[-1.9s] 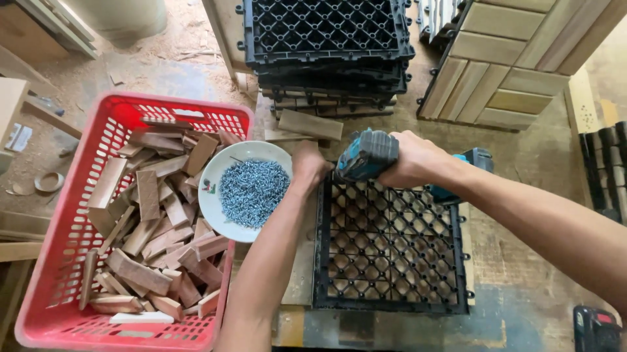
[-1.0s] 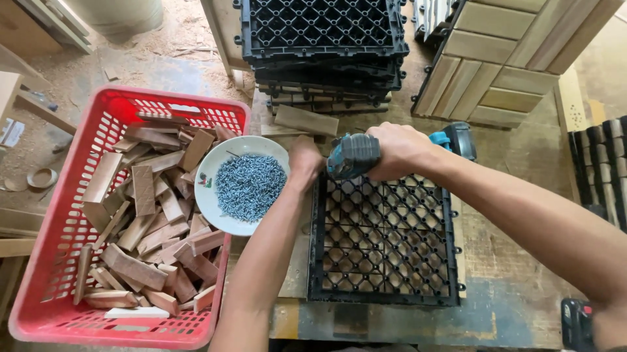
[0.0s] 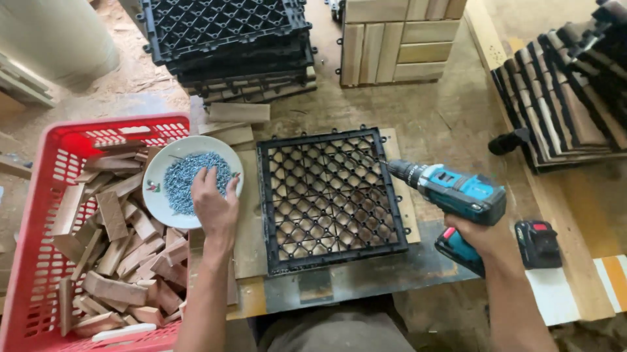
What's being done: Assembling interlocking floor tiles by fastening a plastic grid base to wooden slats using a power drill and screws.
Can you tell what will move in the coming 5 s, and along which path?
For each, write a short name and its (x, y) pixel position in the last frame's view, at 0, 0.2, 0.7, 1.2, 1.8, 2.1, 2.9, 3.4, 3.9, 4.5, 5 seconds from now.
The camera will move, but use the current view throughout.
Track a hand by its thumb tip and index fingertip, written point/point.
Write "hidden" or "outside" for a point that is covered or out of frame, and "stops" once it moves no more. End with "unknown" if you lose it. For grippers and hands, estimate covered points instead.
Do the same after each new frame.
teal cordless drill: (460, 203) (466, 220) (449, 195) stops
left hand: (236, 179)/(216, 167) (338, 210)/(314, 170) (386, 239)/(370, 178) (382, 240)/(364, 178) (358, 271)/(351, 212) (360, 269)/(354, 213) (336, 261)/(324, 229) (283, 275)/(292, 268) (287, 282)/(290, 272) (187, 196)/(185, 186) (187, 188)/(187, 183)
right hand: (436, 206)/(450, 205) (435, 227)/(448, 219) (442, 203)/(450, 170) (368, 184)/(379, 161) (370, 213)/(370, 185) (393, 260)/(395, 243) (397, 252)/(397, 240) (397, 253)/(395, 241) (393, 244)/(395, 239) (449, 223)/(452, 176) (448, 205)/(448, 176)

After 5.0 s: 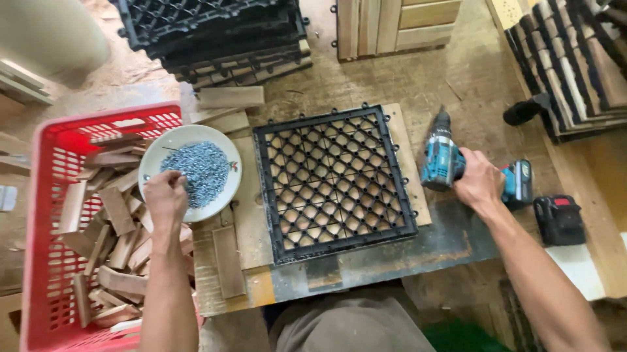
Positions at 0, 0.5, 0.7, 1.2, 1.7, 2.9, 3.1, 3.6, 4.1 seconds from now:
teal cordless drill: (458, 166) (505, 171) (512, 173) (497, 252) (457, 268) (497, 222) (494, 220) (486, 213) (469, 214)
small metal screw: hidden hidden (182, 178) (301, 210) (342, 226) (398, 217) hidden hidden hidden
left hand: (185, 180)/(184, 175) (183, 169)/(188, 171) (190, 176)/(188, 174) (292, 212)/(302, 211) (329, 219)/(337, 222) (404, 248)/(403, 190) (405, 245)/(403, 190) stops
right hand: (458, 180)/(458, 150) (479, 196)/(474, 170) (487, 199)/(483, 170) (464, 268)/(456, 233) (466, 257)/(446, 245) (479, 246)/(488, 234) (482, 246)/(491, 236) (485, 242)/(491, 230) (478, 235)/(487, 225)

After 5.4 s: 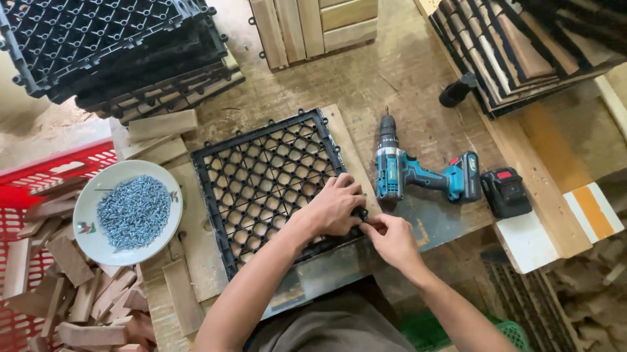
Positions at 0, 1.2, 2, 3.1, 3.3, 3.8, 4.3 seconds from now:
left hand: (359, 226)/(359, 211) (349, 249)/(354, 200) (353, 242)/(352, 212) (353, 249)/(330, 202) (359, 253)/(325, 205) (290, 238)/(274, 202) (290, 235)/(272, 198)
right hand: (359, 227)/(364, 223) (365, 235)/(367, 224) (367, 225)/(366, 225) (325, 195)/(331, 163) (321, 195)/(326, 163) (311, 205)/(316, 168) (306, 190)/(310, 153)

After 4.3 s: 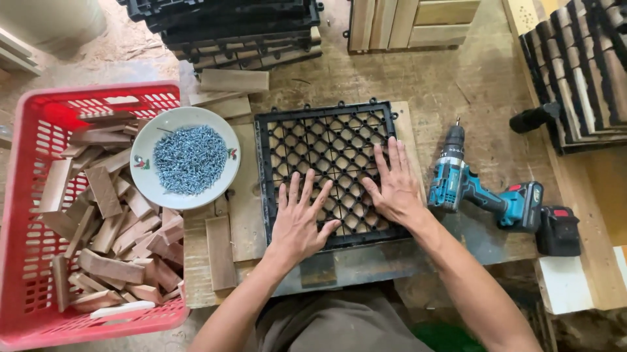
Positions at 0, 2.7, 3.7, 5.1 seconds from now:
teal cordless drill: (470, 189) (439, 251) (473, 124) (445, 114)
left hand: (340, 221)/(331, 180) (315, 186)/(320, 193) (411, 182)/(379, 130) (406, 152)/(400, 62)
right hand: (362, 181)/(375, 146) (562, 335)/(563, 246) (458, 141)/(470, 144) (448, 133)/(449, 121)

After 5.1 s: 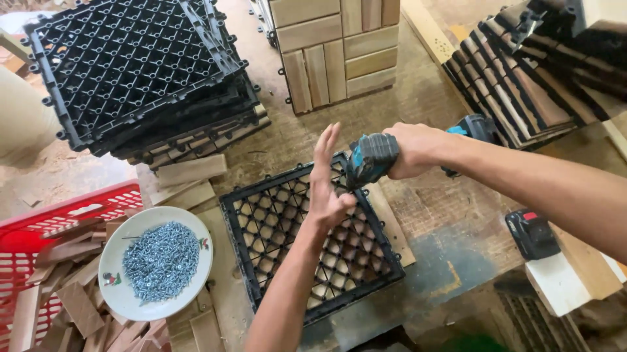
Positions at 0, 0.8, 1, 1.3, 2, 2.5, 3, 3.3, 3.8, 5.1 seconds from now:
teal cordless drill: (387, 156) (388, 147) (386, 151) (415, 175) (465, 253) (463, 256) (450, 274) (445, 279) (446, 281) (424, 207)
small metal screw: hidden hidden hidden hidden hidden hidden (322, 249) (336, 252) (343, 254) hidden
left hand: (355, 214)/(329, 126) (382, 168)/(366, 130) (381, 175)/(365, 136) (304, 190)/(287, 161) (157, 259)/(158, 260) (159, 256)/(166, 253) (317, 248)/(319, 245) (329, 247)/(332, 246) (337, 249)/(342, 246) (396, 239)/(396, 204)
right hand: (394, 175)/(393, 160) (388, 173)/(388, 156) (389, 175)/(384, 157) (412, 198)/(413, 175) (464, 270)/(461, 240) (457, 275)/(459, 266) (443, 284)/(445, 275) (437, 290)/(439, 279) (434, 291)/(435, 278) (424, 228)/(426, 213)

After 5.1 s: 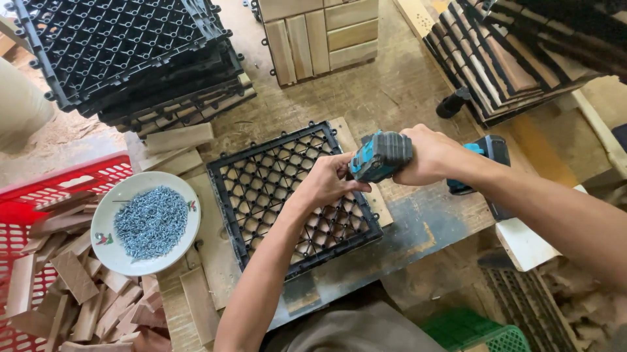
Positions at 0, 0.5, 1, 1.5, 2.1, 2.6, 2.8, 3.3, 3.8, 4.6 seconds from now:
teal cordless drill: (397, 159) (386, 151) (384, 158) (392, 161) (426, 296) (404, 291) (402, 292) (411, 187) (387, 161) (367, 164)
left hand: (372, 190)/(373, 159) (368, 189)/(359, 177) (368, 190)/(364, 176) (358, 189)/(349, 163) (307, 255)/(311, 251) (307, 253)/(315, 249) (310, 251)/(320, 247) (352, 213)/(338, 164) (364, 184)/(356, 136) (345, 194)/(334, 154)
right hand: (396, 176)/(400, 167) (387, 170)/(391, 156) (391, 173)/(391, 163) (403, 180)/(401, 166) (418, 307)/(410, 276) (402, 306)/(392, 285) (394, 300)/(383, 270) (395, 195)/(397, 180) (383, 184)/(390, 173) (371, 185)/(375, 171)

